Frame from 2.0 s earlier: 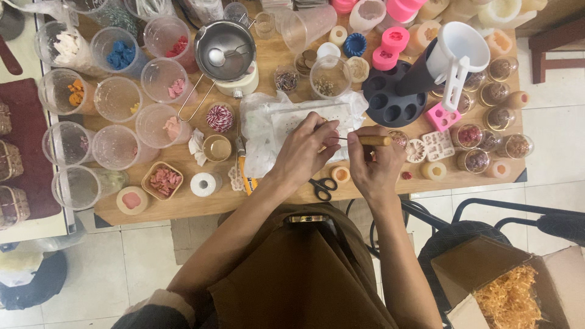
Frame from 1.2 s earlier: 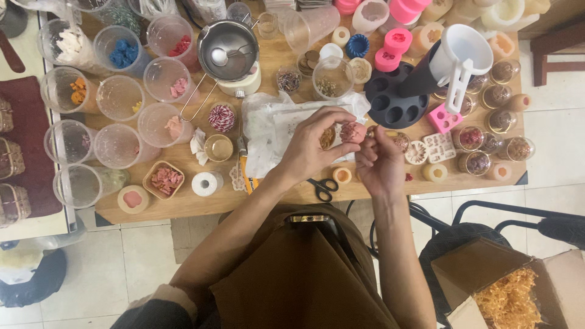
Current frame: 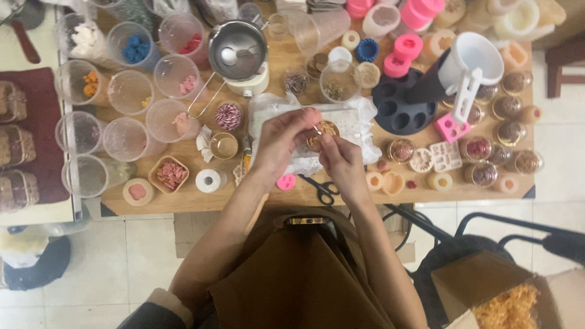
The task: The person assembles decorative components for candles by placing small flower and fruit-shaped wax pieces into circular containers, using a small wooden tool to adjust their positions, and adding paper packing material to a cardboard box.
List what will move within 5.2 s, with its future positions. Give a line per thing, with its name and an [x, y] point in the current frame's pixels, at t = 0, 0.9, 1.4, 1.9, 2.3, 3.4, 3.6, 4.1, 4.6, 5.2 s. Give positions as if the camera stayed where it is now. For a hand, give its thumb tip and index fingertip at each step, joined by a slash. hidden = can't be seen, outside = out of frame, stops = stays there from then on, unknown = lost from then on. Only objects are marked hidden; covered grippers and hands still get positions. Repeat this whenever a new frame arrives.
pink wax flower: [311, 117] [91, 140] [74, 140] [66, 129] [95, 123] [241, 124] [236, 125] [223, 122] [226, 123] [231, 114]
wooden-handled awl: [319, 131] [124, 145] [116, 146] [145, 143] [206, 145] [352, 150] stops
left hand: [306, 117]/[314, 117] [80, 141]/[97, 137] [65, 141]/[85, 136] [61, 127]/[67, 121] [110, 130]/[88, 113] [232, 126]/[240, 114] [226, 128]/[235, 116] [204, 121]/[230, 117] [205, 122]/[231, 119] [212, 115]/[235, 108]
right hand: [328, 137]/[316, 151] [114, 150]/[126, 152] [103, 143]/[124, 154] [131, 149]/[143, 156] [198, 151]/[204, 156] [342, 90]/[342, 87] [309, 80]/[312, 77] [304, 89]/[305, 84] [300, 84]/[300, 82] [281, 104]/[271, 96]

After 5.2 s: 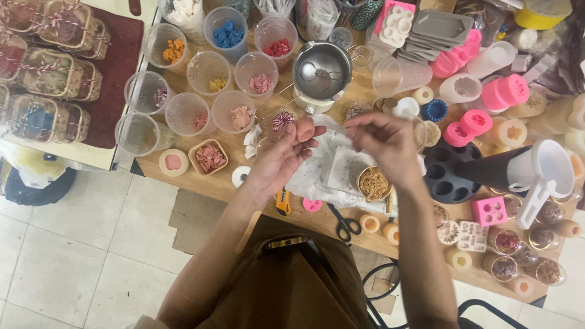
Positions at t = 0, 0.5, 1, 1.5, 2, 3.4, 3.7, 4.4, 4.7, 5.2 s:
pink wax flower: [304, 130] [314, 135] [321, 138] [340, 147] [358, 151] [355, 146] [359, 161] [358, 162] [359, 163] [361, 166]
wooden-handled awl: [389, 198] hidden hidden hidden hidden [384, 175] [391, 156] [411, 169] [469, 171] [430, 167]
small wick with metal tab: [340, 126] [314, 152] [317, 155] [347, 160] [353, 175] [356, 179] [363, 175] [350, 170] [351, 171] [352, 174]
left hand: [288, 125]/[309, 124] [297, 136]/[314, 129] [305, 138]/[324, 134] [324, 142]/[347, 143] [343, 143]/[366, 149] [339, 135]/[362, 141] [345, 144]/[358, 159] [348, 152]/[368, 155] [348, 152]/[370, 157] [350, 156]/[369, 159]
right hand: [355, 136]/[348, 126] [321, 155]/[336, 140] [325, 157]/[342, 144] [354, 160]/[371, 158] [399, 178]/[407, 174] [359, 186]/[366, 180] [370, 177]/[374, 170] [396, 191]/[426, 149] [463, 174]/[436, 158] [412, 164]/[397, 162]

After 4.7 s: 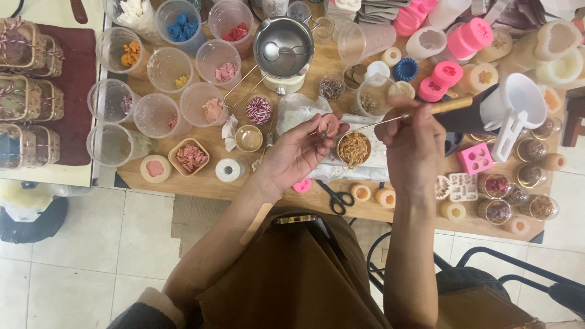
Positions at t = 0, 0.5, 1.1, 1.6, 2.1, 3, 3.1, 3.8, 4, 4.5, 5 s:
pink wax flower: [329, 125] [333, 128] [332, 127] [332, 125] [327, 120] [318, 116] [314, 114] [277, 111] [275, 114] [271, 118] [263, 121]
wooden-handled awl: [433, 109] [398, 114] [399, 120] [400, 125] [365, 153] [347, 151] [343, 149] [347, 138] [342, 128] [334, 135] [311, 132]
small wick with metal tab: [323, 134] [325, 138] [325, 138] [324, 136] [329, 136] hidden hidden [279, 114] [278, 117] hidden hidden
left hand: [315, 114]/[339, 117] [319, 119]/[340, 121] [319, 118]/[341, 118] [319, 119]/[338, 116] [316, 119]/[332, 105] [313, 118]/[325, 101] [310, 117]/[322, 100] [264, 112]/[278, 94] [261, 113]/[279, 96] [284, 131]/[268, 99] [272, 129]/[259, 105]
right hand: [425, 110]/[398, 101] [376, 112]/[364, 114] [381, 118]/[373, 119] [376, 119]/[370, 119] [341, 135]/[344, 134] [326, 132]/[329, 130] [322, 129]/[324, 128] [312, 130]/[310, 126] [320, 120]/[322, 115] [318, 118]/[310, 117] [290, 127]/[295, 119]

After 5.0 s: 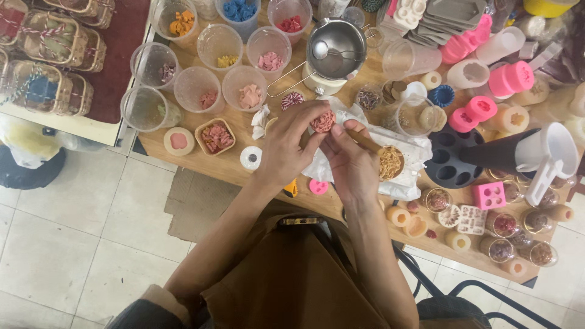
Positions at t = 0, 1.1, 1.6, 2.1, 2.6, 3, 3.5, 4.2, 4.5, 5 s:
pink wax flower: [322, 120] [186, 102] [180, 88] [179, 83] [180, 81] [190, 88] [185, 82] stops
wooden-handled awl: [361, 140] [232, 115] [231, 97] [227, 91] [236, 78] [237, 77] [233, 76] [237, 66] [239, 62] [246, 61]
left hand: [327, 130]/[324, 104] [201, 108]/[184, 89] [189, 96]/[175, 76] [190, 93]/[176, 70] [190, 91]/[178, 65] [198, 104]/[187, 72] [195, 94]/[183, 68] [198, 99]/[189, 72] [199, 97]/[187, 70] [197, 96]/[186, 68]
right hand: [341, 131]/[348, 123] [219, 109]/[220, 105] [219, 92]/[219, 88] [218, 96]/[211, 86] [218, 71]/[218, 74] [219, 72]/[219, 75] [215, 71]/[216, 78] [219, 60]/[220, 72] [222, 56]/[221, 67] [235, 53]/[232, 63]

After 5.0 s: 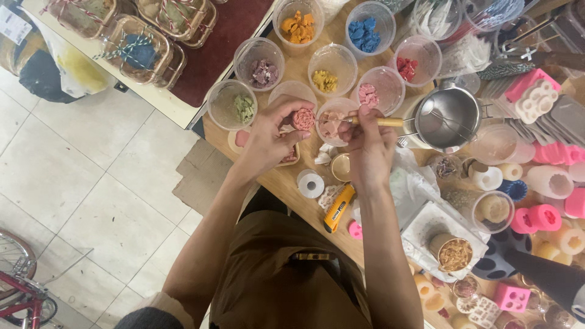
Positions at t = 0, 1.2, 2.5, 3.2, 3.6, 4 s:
wooden-handled awl: [375, 122] [369, 120] [362, 125] [365, 133] [344, 132] [344, 133]
left hand: [307, 136]/[312, 106] [312, 136]/[316, 103] [307, 128]/[300, 103] [311, 123]/[303, 97] [303, 122]/[297, 97] [301, 127]/[297, 103]
right hand: [367, 109]/[357, 116] [364, 107]/[351, 113] [350, 113]/[340, 116] [355, 122]/[348, 120] [331, 127]/[330, 119] [329, 133]/[326, 125]

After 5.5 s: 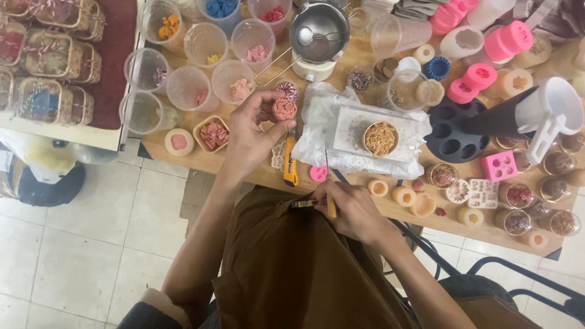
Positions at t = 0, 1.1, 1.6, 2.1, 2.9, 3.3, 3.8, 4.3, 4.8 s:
pink wax flower: [284, 109] [295, 118] [344, 130] [387, 142] stops
wooden-handled awl: [330, 199] [326, 212] [433, 197] [472, 202] [322, 162] [279, 151] [297, 139] hidden hidden
left hand: [292, 123]/[282, 96] [304, 134]/[296, 107] [350, 148]/[352, 124] [392, 155]/[400, 133] [333, 126]/[326, 121] [242, 144]/[238, 136] [287, 124]/[284, 115] [397, 73]/[399, 74] [384, 76]/[383, 77]
right hand: [320, 209]/[322, 196] [320, 233]/[319, 204] [400, 192]/[413, 183] [441, 192]/[455, 187] [386, 159]/[388, 133] [277, 153]/[287, 135] [332, 132]/[331, 133] [472, 136]/[462, 141] [473, 128]/[464, 131]

